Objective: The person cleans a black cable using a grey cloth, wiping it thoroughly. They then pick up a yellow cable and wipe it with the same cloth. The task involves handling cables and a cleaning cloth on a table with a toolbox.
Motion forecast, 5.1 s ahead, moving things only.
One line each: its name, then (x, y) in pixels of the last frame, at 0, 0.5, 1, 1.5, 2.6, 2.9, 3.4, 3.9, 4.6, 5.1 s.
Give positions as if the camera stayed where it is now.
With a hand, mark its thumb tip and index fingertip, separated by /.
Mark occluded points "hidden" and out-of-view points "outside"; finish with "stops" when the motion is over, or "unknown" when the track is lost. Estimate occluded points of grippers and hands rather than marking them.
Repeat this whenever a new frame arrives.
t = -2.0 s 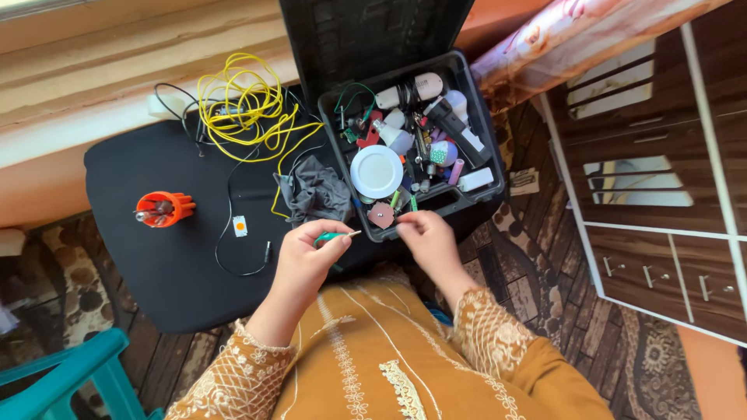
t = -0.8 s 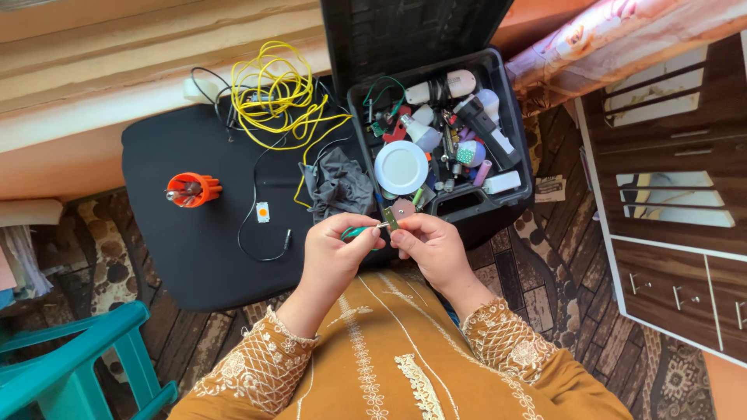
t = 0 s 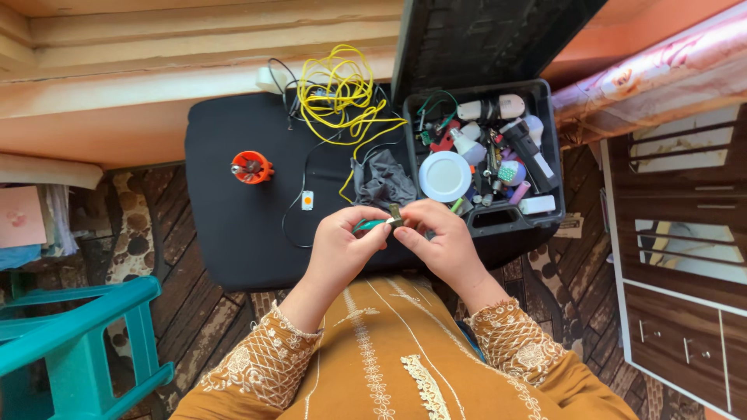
green alligator clip lead: (371, 224) (361, 228) (363, 233) (365, 233) (363, 229) (371, 225) (379, 215) (382, 221) (389, 229) (393, 234)
narrow green circuit board: (396, 216) (390, 226) (389, 234) (391, 234) (389, 233) (390, 212) (401, 207) (402, 218) (408, 216) (468, 202)
left hand: (387, 226)/(389, 221) (368, 232)/(374, 225) (360, 234)/(372, 229) (365, 238)/(375, 231) (352, 238)/(364, 228) (359, 237)/(368, 233) (367, 228)/(380, 232) (372, 232)/(380, 236) (382, 241)/(392, 239) (387, 240)/(392, 242)
right hand: (400, 232)/(403, 218) (392, 223)/(386, 223) (384, 230)/(383, 231) (385, 230)/(387, 230) (385, 236)/(385, 228) (388, 224)/(395, 196) (378, 228)/(363, 217) (384, 227)/(368, 218) (420, 216)/(410, 213) (479, 212)/(472, 213)

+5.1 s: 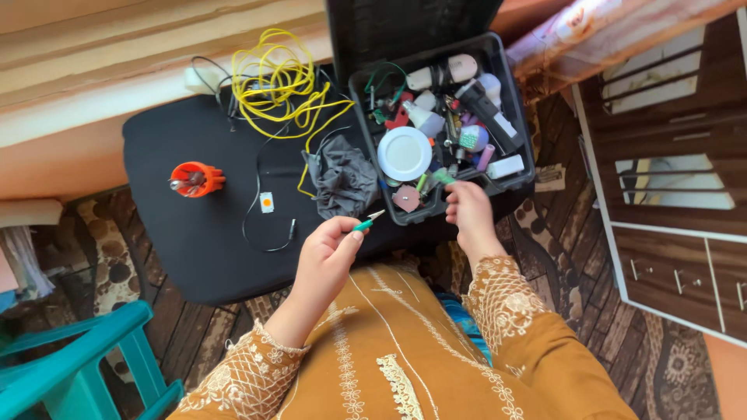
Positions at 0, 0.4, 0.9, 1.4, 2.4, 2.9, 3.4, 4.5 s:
green alligator clip lead: (365, 224) (400, 220) (410, 225) (345, 219) (343, 222) (368, 226) (359, 224) (354, 227)
left hand: (360, 231)/(366, 232) (391, 227)/(396, 232) (406, 226)/(410, 227) (358, 216)/(361, 215) (346, 220)/(354, 224) (359, 231)/(363, 229) (353, 227)/(360, 230) (349, 233)/(355, 235)
right hand: (456, 186)/(450, 187) (453, 183)/(456, 172) (420, 224)/(414, 221) (407, 202)/(411, 197) (370, 216)/(366, 212) (381, 222)/(378, 219) (408, 197)/(407, 189) (404, 178)/(414, 184)

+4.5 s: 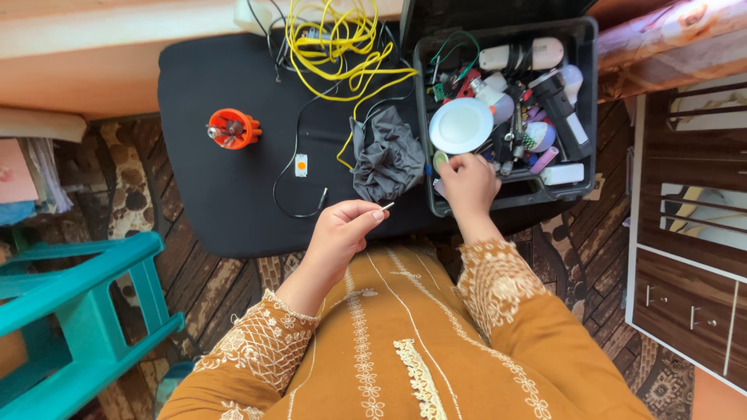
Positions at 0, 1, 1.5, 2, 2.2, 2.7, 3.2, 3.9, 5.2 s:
green alligator clip lead: (384, 208) (367, 206) (364, 205) (369, 194) (372, 194) (353, 190) (361, 191) (366, 191) (384, 201)
round green circuit board: (441, 161) (386, 187) (383, 195) (393, 179) (404, 184) (412, 175) (414, 180) (379, 169) (352, 167)
left hand: (379, 214)/(384, 216) (361, 211)/(359, 216) (359, 209)/(355, 214) (370, 198)/(370, 201) (367, 198)/(375, 198) (344, 200)/(353, 191) (354, 205)/(364, 187) (367, 216)/(367, 174) (364, 185)/(372, 181)
right hand: (440, 163)/(450, 171) (398, 184)/(400, 174) (390, 191)/(378, 166) (400, 188)/(395, 150) (398, 182)/(399, 160) (400, 174)/(405, 145) (405, 179)/(410, 150) (368, 206)/(359, 199) (388, 215)/(379, 196)

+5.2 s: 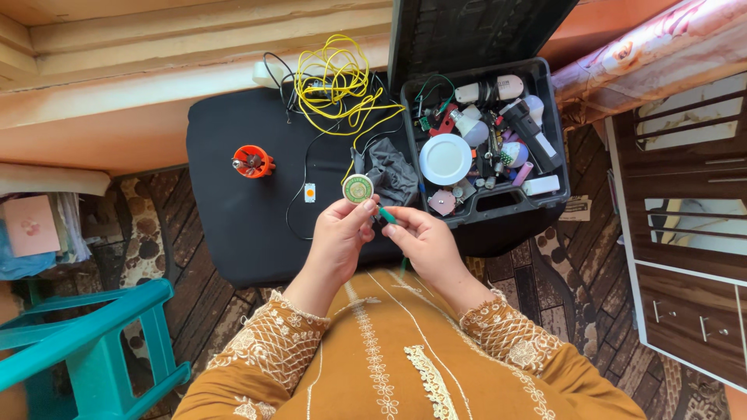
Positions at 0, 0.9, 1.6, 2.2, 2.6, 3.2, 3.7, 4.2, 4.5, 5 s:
green alligator clip lead: (386, 216) (367, 210) (360, 206) (354, 197) (349, 197) (368, 211) (372, 209) (369, 209) (369, 208) (383, 208)
round green circuit board: (357, 189) (338, 190) (332, 188) (337, 170) (339, 177) (368, 191) (374, 188) (398, 163) hidden hidden
left hand: (369, 203)/(375, 200) (353, 202)/(358, 200) (354, 208)/(360, 196) (356, 204)/(379, 196) (348, 203)/(368, 203) (367, 220)/(377, 217) (370, 218)/(377, 218) (367, 218)/(378, 211) (367, 219)/(373, 207) (378, 224)/(376, 222)
right hand: (391, 228)/(382, 213) (375, 221)/(363, 214) (363, 216)/(358, 206) (361, 216)/(360, 217) (358, 224)/(359, 230) (377, 191)/(367, 185) (384, 182)/(375, 184) (402, 171)/(399, 163) (385, 210)/(372, 201) (384, 217)/(370, 211)

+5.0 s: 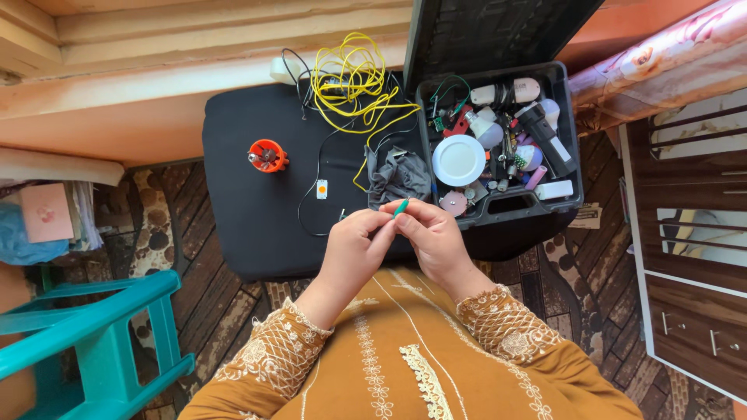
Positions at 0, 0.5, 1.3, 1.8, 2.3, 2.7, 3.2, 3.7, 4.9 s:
green alligator clip lead: (400, 208) (414, 204) (479, 210) (494, 206) (492, 209) (493, 207) (486, 210) (481, 214) (559, 205)
small component with green wire loop: (448, 103) (448, 103) (448, 103) (448, 103) (448, 103) (448, 103) (448, 103) (448, 103) (459, 119)
left hand: (395, 223)/(393, 221) (410, 213)/(410, 200) (462, 211)/(460, 207) (482, 201)/(478, 205) (476, 199)/(474, 212) (484, 207)/(478, 206) (473, 209)/(466, 211) (466, 210)/(467, 222) (454, 150)/(455, 144)
right hand: (400, 217)/(387, 210) (416, 211)/(417, 202) (478, 213)/(479, 201) (486, 214)/(487, 206) (494, 214)/(493, 200) (493, 215)/(491, 202) (490, 223)/(493, 204) (491, 224)/(497, 213) (558, 209)/(565, 203)

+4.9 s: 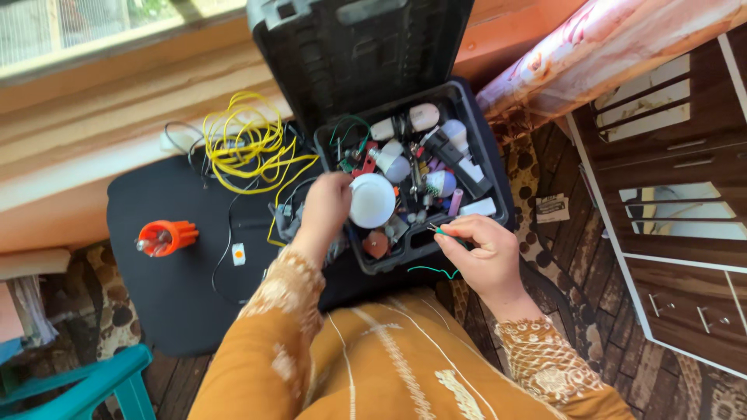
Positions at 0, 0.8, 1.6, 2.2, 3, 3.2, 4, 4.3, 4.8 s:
green alligator clip lead: (440, 232) (387, 194) (236, 280) (246, 258) (266, 232) (262, 244) (262, 257) (253, 263) (252, 261)
small component with green wire loop: (348, 152) (331, 155) (196, 269) (203, 268) (231, 251) (227, 253) (221, 266) (216, 272) (224, 274)
left hand: (349, 186)/(349, 179) (338, 180)/(333, 169) (229, 278)/(234, 249) (234, 275)/(242, 248) (264, 266)/(272, 245) (264, 265)/(271, 245) (263, 275)/(271, 253) (262, 278)/(270, 255) (267, 281)/(273, 258)
right hand: (440, 236)/(446, 229) (388, 200)/(398, 192) (237, 288)/(229, 274) (251, 269)/(239, 243) (265, 248)/(270, 237) (261, 254)/(263, 240) (264, 266)/(259, 252) (263, 270)/(256, 253) (261, 269)/(263, 258)

